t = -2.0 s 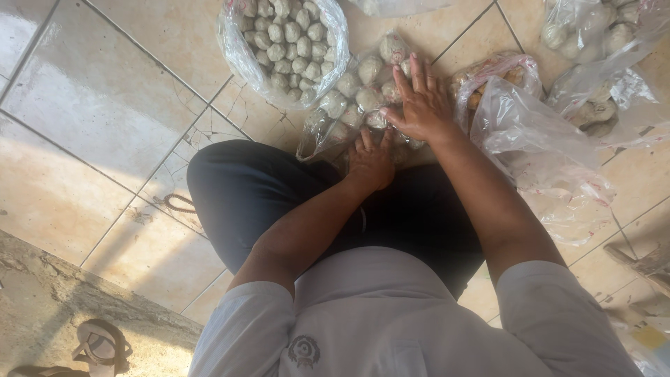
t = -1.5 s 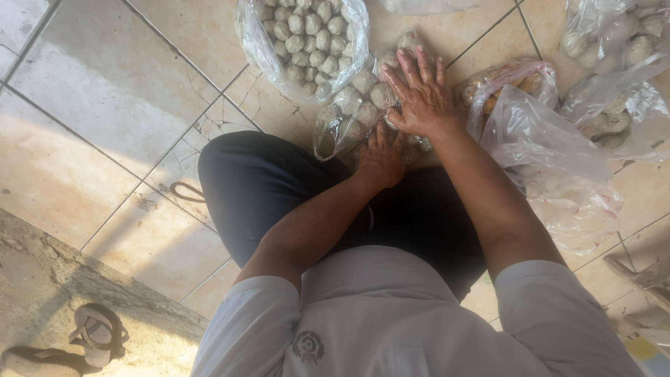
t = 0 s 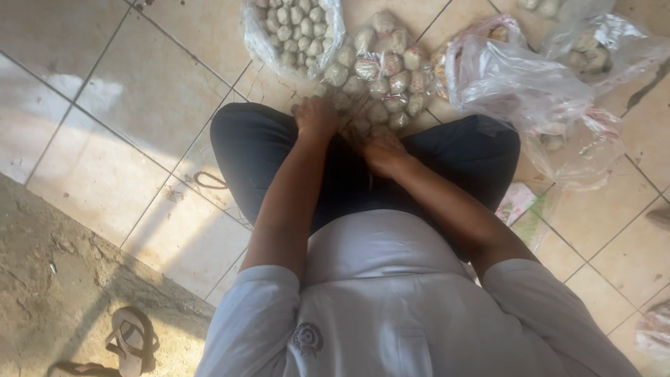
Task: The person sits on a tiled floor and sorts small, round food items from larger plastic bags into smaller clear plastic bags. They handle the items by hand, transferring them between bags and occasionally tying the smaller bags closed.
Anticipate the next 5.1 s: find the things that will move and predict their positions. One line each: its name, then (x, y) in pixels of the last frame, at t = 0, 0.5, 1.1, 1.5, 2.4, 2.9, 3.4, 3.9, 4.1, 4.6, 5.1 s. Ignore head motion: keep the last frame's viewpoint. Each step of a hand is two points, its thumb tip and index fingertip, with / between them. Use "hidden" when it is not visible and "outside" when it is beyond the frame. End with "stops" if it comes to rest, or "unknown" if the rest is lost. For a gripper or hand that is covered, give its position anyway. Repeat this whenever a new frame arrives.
clear bag of large grey meatballs: (379, 79) (419, 85) (394, 117) (387, 84) (338, 89) (411, 17) (424, 0) stops
rolled-rim bag of small grey meatballs: (294, 31) (294, 31) (294, 31) (294, 31) (294, 31) (277, 29) (286, 28) (316, 40) stops
clear plastic packing bag: (518, 84) (518, 84) (518, 84) (518, 84) (518, 84) (518, 84) (518, 84) (491, 106) (487, 93) (358, 116) (366, 135)
left hand: (329, 108)/(327, 109) (408, 57)/(408, 60) (429, 157)/(435, 149) (378, 81)/(386, 83) (380, 115)/(390, 96) (247, 28)/(208, 13) (255, 34)/(247, 14) (442, 121)/(441, 72) (465, 76)/(468, 71) (333, 114)/(329, 117) (354, 118)/(345, 108)
right hand: (369, 153)/(363, 150) (480, 106)/(476, 105) (426, 66)/(429, 25) (404, 129)/(404, 118) (366, 97)/(365, 86) (420, 22)/(435, 6) (336, 39)/(337, 33) (501, 120)/(507, 114) (453, 98)/(477, 74) (347, 144)/(352, 116) (311, 51)/(305, 15)

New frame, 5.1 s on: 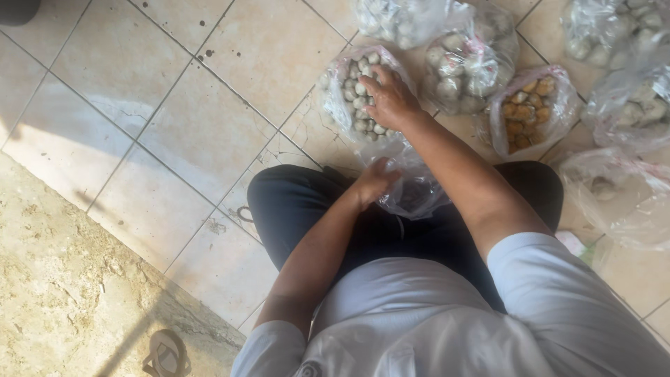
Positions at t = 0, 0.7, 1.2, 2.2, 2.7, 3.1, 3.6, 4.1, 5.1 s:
rolled-rim bag of small grey meatballs: (366, 96) (366, 96) (366, 96) (366, 96) (366, 96) (366, 96) (375, 103) (387, 87) (387, 87)
clear plastic packing bag: (408, 180) (413, 182) (410, 178) (411, 179) (400, 173) (399, 165) (401, 174) (400, 166) (399, 173)
left hand: (402, 169)/(391, 157) (400, 165)/(394, 156) (403, 160)/(392, 155) (405, 175)/(396, 163) (361, 151)/(357, 151) (357, 146)/(334, 133) (362, 139)/(341, 124) (362, 153)/(361, 151) (367, 149)/(364, 152)
right hand: (363, 107)/(360, 76) (393, 71)/(375, 74) (373, 107)/(375, 100) (374, 99)/(384, 78) (419, 106)/(421, 111) (426, 74)/(429, 81) (433, 97)/(430, 100) (404, 161)/(403, 152) (394, 102)/(374, 94)

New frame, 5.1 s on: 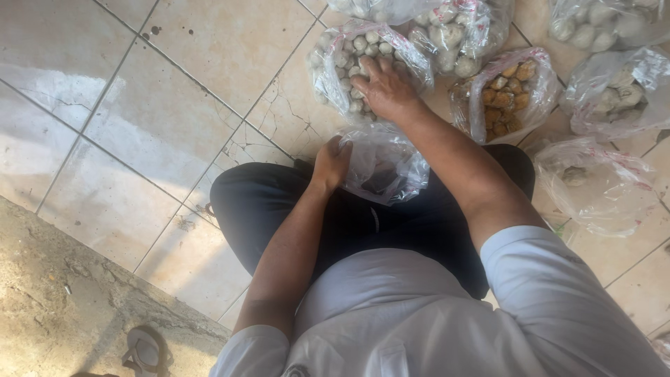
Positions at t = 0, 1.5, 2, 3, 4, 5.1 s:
left hand: (349, 142)/(347, 144) (360, 141)/(352, 144) (366, 153)/(355, 145) (362, 155)/(359, 142) (362, 153)/(363, 146) (369, 152)/(362, 149)
right hand: (376, 89)/(355, 81) (388, 159)/(382, 158) (396, 159)/(393, 150) (376, 106)/(370, 100) (387, 81)/(384, 68) (394, 117)/(399, 103)

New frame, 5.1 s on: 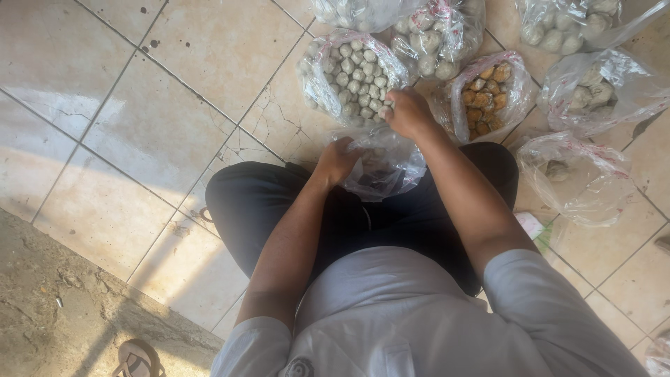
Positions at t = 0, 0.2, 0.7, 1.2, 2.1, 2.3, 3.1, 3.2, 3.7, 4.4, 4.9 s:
handful of small grey meatballs: hidden hidden hidden hidden (369, 59) (390, 97) hidden hidden hidden hidden hidden
handful of small grey meatballs: hidden hidden hidden hidden hidden hidden (356, 83) (356, 88) (384, 146) hidden hidden
left hand: (361, 148)/(355, 146) (361, 150)/(355, 148) (356, 145)/(352, 143) (353, 143)/(352, 144) (353, 137)/(351, 138) stops
right hand: (384, 114)/(387, 101) (380, 113)/(383, 101) (377, 158)/(373, 150) (390, 94)/(385, 89) (369, 81)/(367, 72) (381, 95)/(379, 95) (360, 92)/(358, 73) (362, 95)/(357, 81) (382, 146)/(376, 145) (347, 95)/(341, 71) (381, 110)/(376, 108)

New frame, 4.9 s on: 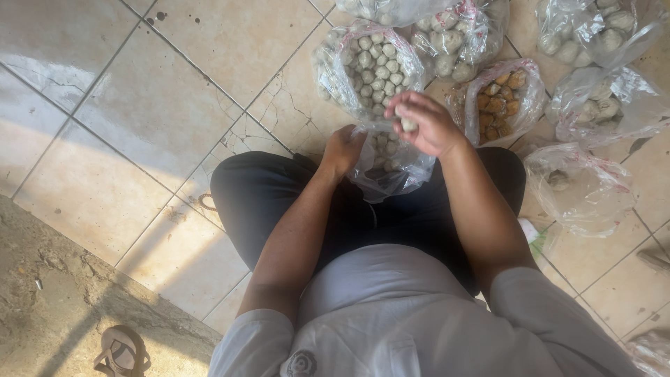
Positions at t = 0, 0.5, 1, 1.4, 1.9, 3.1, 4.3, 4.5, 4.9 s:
handful of small grey meatballs: hidden hidden hidden hidden hidden hidden (411, 113) (384, 154) hidden
right hand: (398, 109)/(392, 107) (369, 97)/(365, 90) (351, 91)/(342, 88) (385, 115)/(380, 115) (377, 83)/(382, 69) (390, 129)/(387, 119) (406, 111)/(400, 105) (383, 152)/(381, 142) (389, 92)/(381, 86)

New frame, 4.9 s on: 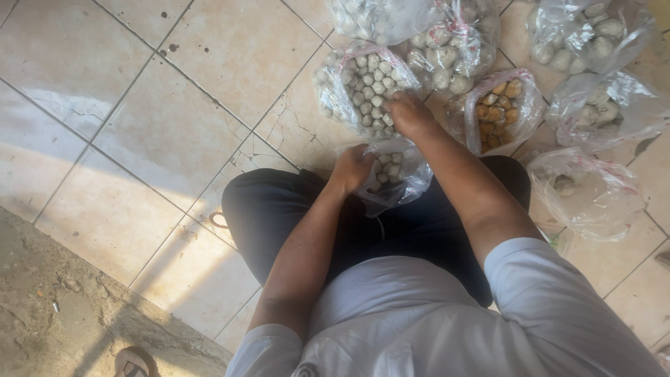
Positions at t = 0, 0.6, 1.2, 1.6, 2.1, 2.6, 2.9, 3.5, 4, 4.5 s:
handful of small grey meatballs: hidden hidden hidden hidden (392, 100) (406, 173) hidden hidden hidden hidden
right hand: (391, 110)/(384, 105) (390, 106)/(379, 102) (400, 135)/(398, 128) (389, 124)/(372, 119) (388, 110)/(386, 100) (403, 157)/(393, 157) (395, 151)/(391, 146) (386, 103)/(378, 93) (405, 164)/(394, 157) (390, 107)/(381, 94)

